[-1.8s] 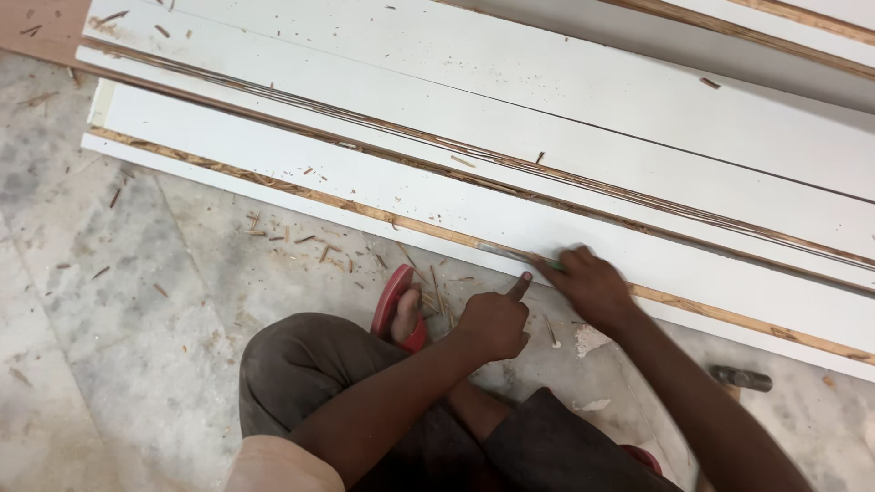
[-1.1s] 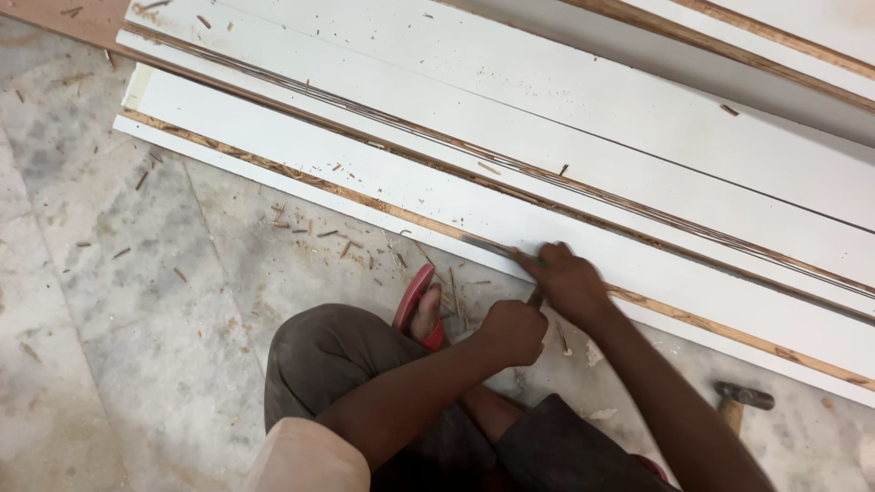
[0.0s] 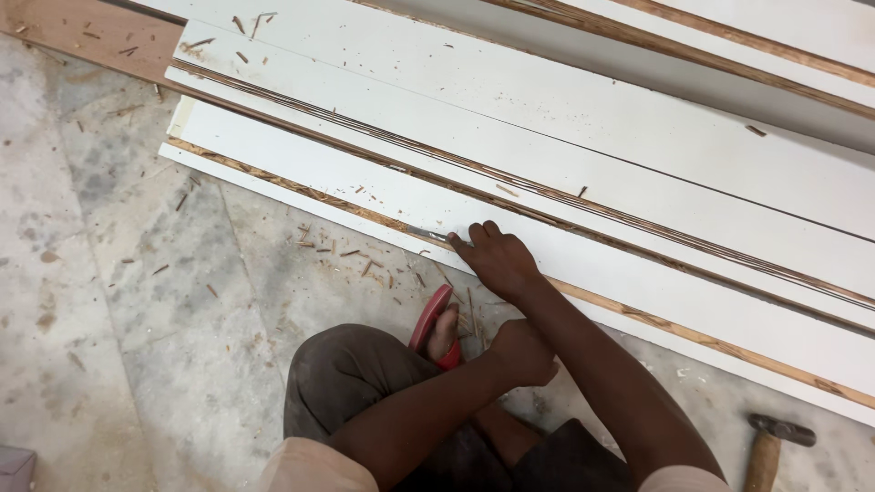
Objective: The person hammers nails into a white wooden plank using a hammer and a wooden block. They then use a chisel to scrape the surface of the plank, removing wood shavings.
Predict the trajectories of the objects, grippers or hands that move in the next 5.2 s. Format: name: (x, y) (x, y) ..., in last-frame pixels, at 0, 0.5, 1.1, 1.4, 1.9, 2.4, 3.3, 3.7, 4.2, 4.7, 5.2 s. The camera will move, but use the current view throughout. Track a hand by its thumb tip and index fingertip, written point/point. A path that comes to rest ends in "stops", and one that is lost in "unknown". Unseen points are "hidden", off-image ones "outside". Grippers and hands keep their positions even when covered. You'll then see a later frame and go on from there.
green-handled chisel: (462, 245) (484, 252) (475, 252) (434, 238) (506, 262) (528, 277) (516, 248) (545, 260) (536, 261) (532, 255) (480, 239)
narrow white grooved plank: (520, 254) (520, 254) (520, 254) (520, 254) (520, 254) (500, 247) (539, 240) (563, 253) stops
left hand: (552, 363)/(546, 352) (558, 370)/(553, 365) (559, 376)/(554, 374) (554, 361)/(555, 357) (344, 174)/(328, 155) (228, 148)/(187, 135) (334, 203)/(285, 170) (342, 204)/(279, 176) (346, 198)/(297, 178) (346, 197)/(304, 177) (334, 212)/(299, 183)
right hand: (485, 260)/(458, 239) (505, 267)/(478, 245) (504, 268)/(476, 245) (460, 252)/(431, 232) (533, 283)/(519, 258) (556, 297)/(539, 266) (547, 271)/(525, 250) (568, 280)/(549, 263) (555, 271)/(543, 260) (558, 270)/(541, 258) (507, 252)/(486, 238)

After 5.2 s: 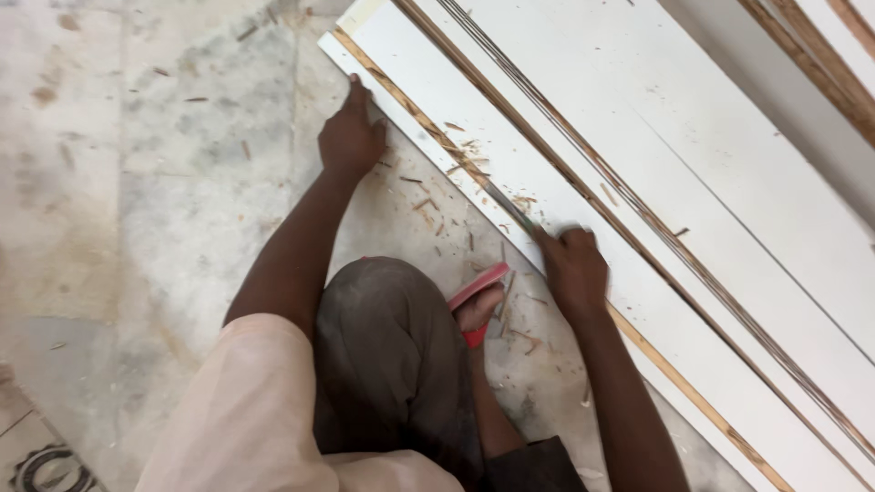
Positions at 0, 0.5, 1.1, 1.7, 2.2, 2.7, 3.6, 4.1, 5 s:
green-handled chisel: (529, 225) (526, 212) (514, 209) (474, 169) (450, 142) (493, 182) (449, 137) (517, 201) (528, 209)
left hand: (381, 128)/(354, 79) (374, 128)/(348, 77) (369, 131)/(350, 78) (363, 135)/(359, 89) (360, 137)/(372, 104) (367, 135)/(378, 102) (366, 145)/(378, 101) (366, 138)/(377, 95) (467, 233)/(492, 205)
right hand: (551, 250)/(537, 227) (542, 244)/(538, 232) (534, 237)/(522, 217) (495, 192)/(480, 173) (471, 171)/(460, 152) (509, 210)/(498, 188) (479, 167)/(461, 142) (539, 229)/(522, 204) (550, 237)/(532, 210)

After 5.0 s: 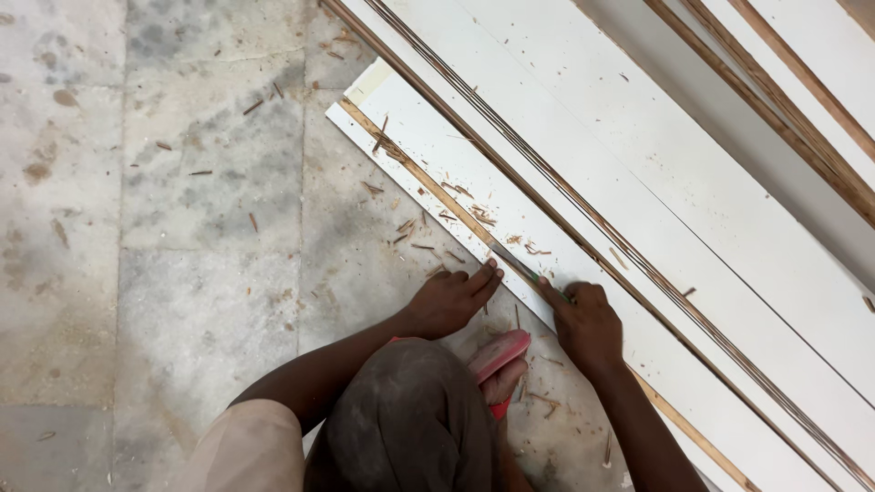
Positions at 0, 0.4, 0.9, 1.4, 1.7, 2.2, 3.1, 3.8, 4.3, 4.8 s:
green-handled chisel: (533, 277) (532, 278) (510, 260) (473, 235) (518, 279) (477, 234) (505, 263) (487, 244) (451, 211) (502, 260)
left hand: (473, 300)/(497, 273) (470, 303)/(496, 274) (471, 301)/(497, 279) (470, 306)/(493, 284) (470, 308)/(495, 284) (472, 311)/(494, 290) (471, 314)/(498, 284) (475, 314)/(501, 288) (479, 318)/(498, 303) (465, 319)/(498, 290)
right hand: (556, 304)/(537, 279) (551, 304)/(533, 275) (529, 281)/(513, 256) (497, 260)/(480, 234) (541, 303)/(520, 277) (500, 270)/(481, 235) (530, 293)/(510, 263) (510, 275)/(494, 245) (458, 220)/(469, 226) (519, 287)/(521, 257)

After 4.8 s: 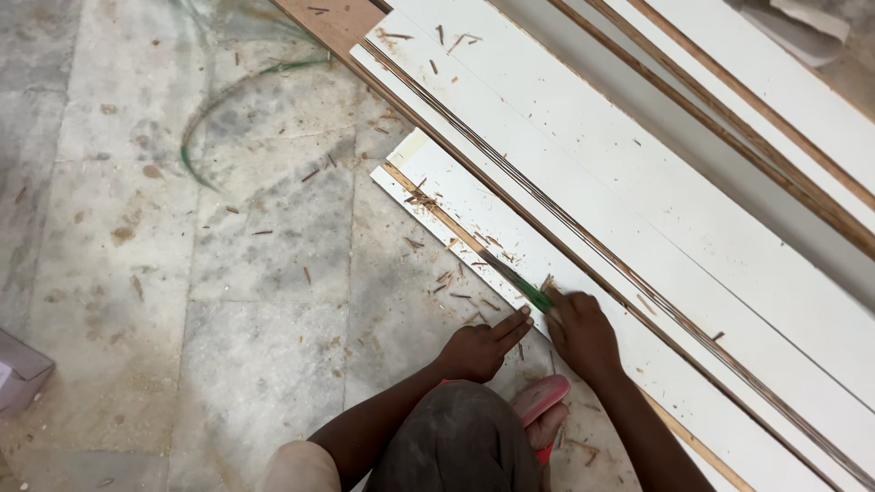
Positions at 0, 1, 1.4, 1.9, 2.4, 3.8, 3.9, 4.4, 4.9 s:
green-handled chisel: (530, 292) (466, 218) (486, 234) (483, 238) (480, 238) (450, 210) (432, 198) (455, 222) (436, 206)
left hand: (496, 351)/(527, 322) (472, 282)/(481, 257) (472, 284)/(482, 260) (471, 282)/(482, 257) (471, 285)/(481, 261) (477, 298)/(486, 276) stops
right hand: (547, 318)/(549, 289) (490, 242)/(474, 218) (505, 258)/(490, 235) (500, 257)/(487, 235) (496, 259)/(483, 237) (465, 235)/(452, 212) (458, 225)/(443, 201) (479, 248)/(464, 221) (455, 226)/(440, 202)

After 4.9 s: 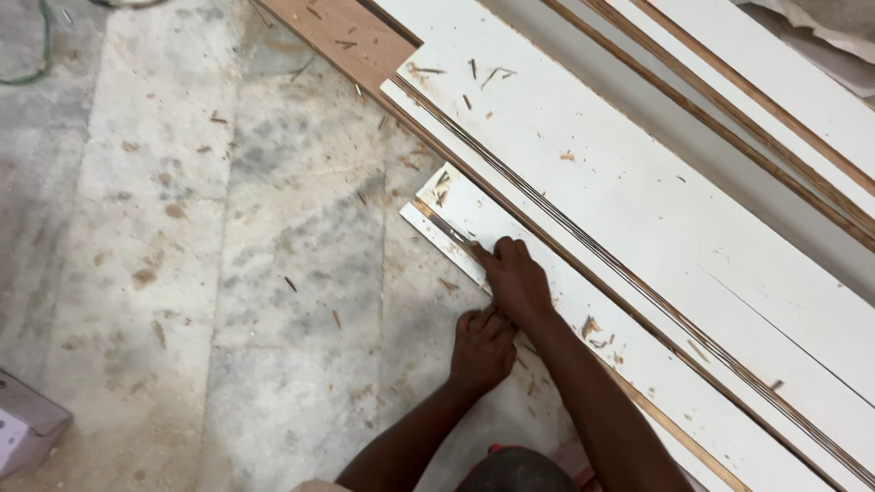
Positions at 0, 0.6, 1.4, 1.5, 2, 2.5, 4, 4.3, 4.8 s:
green-handled chisel: (469, 246) (446, 230) (519, 291) (553, 321) (602, 364) (606, 378) (555, 332) (575, 361) (563, 333)
left hand: (508, 339)/(517, 318) (510, 342)/(512, 329) (509, 345)/(523, 323) (507, 342)/(519, 316) (502, 331)/(507, 308) (498, 329)/(504, 308) stops
right hand: (489, 268)/(473, 243) (460, 252)/(448, 227) (543, 322)/(526, 294) (578, 351)/(563, 324) (627, 399)/(612, 371) (630, 410)/(614, 379) (571, 364)/(563, 344) (595, 383)/(577, 353) (578, 366)/(562, 338)

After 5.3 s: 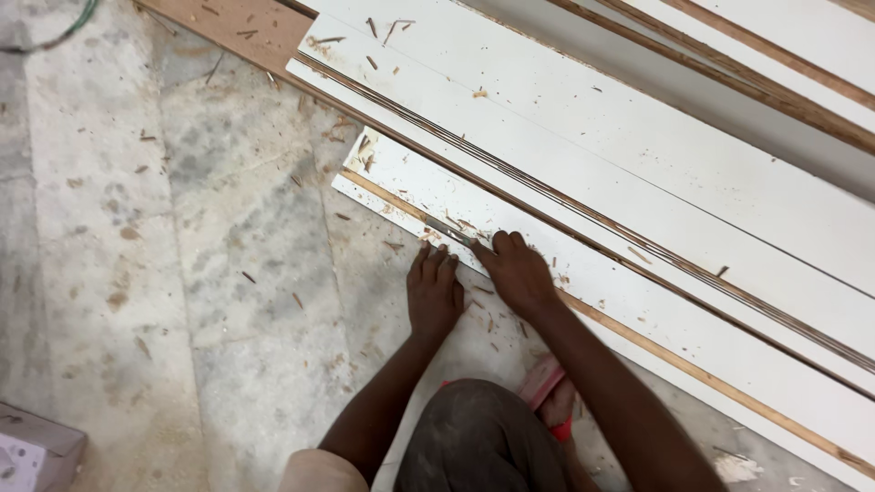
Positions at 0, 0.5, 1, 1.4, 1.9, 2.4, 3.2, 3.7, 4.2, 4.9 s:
green-handled chisel: (469, 242) (487, 251) (456, 233) (483, 246) (470, 240) (475, 242) (482, 250) (474, 252) (494, 265) (474, 248)
right hand: (494, 262)/(478, 243) (515, 274)/(497, 251) (480, 258)/(461, 235) (511, 272)/(489, 246) (496, 265)/(477, 242) (501, 273)/(485, 248) (499, 277)/(482, 253) (496, 275)/(480, 253) (515, 281)/(498, 261) (493, 273)/(476, 248)

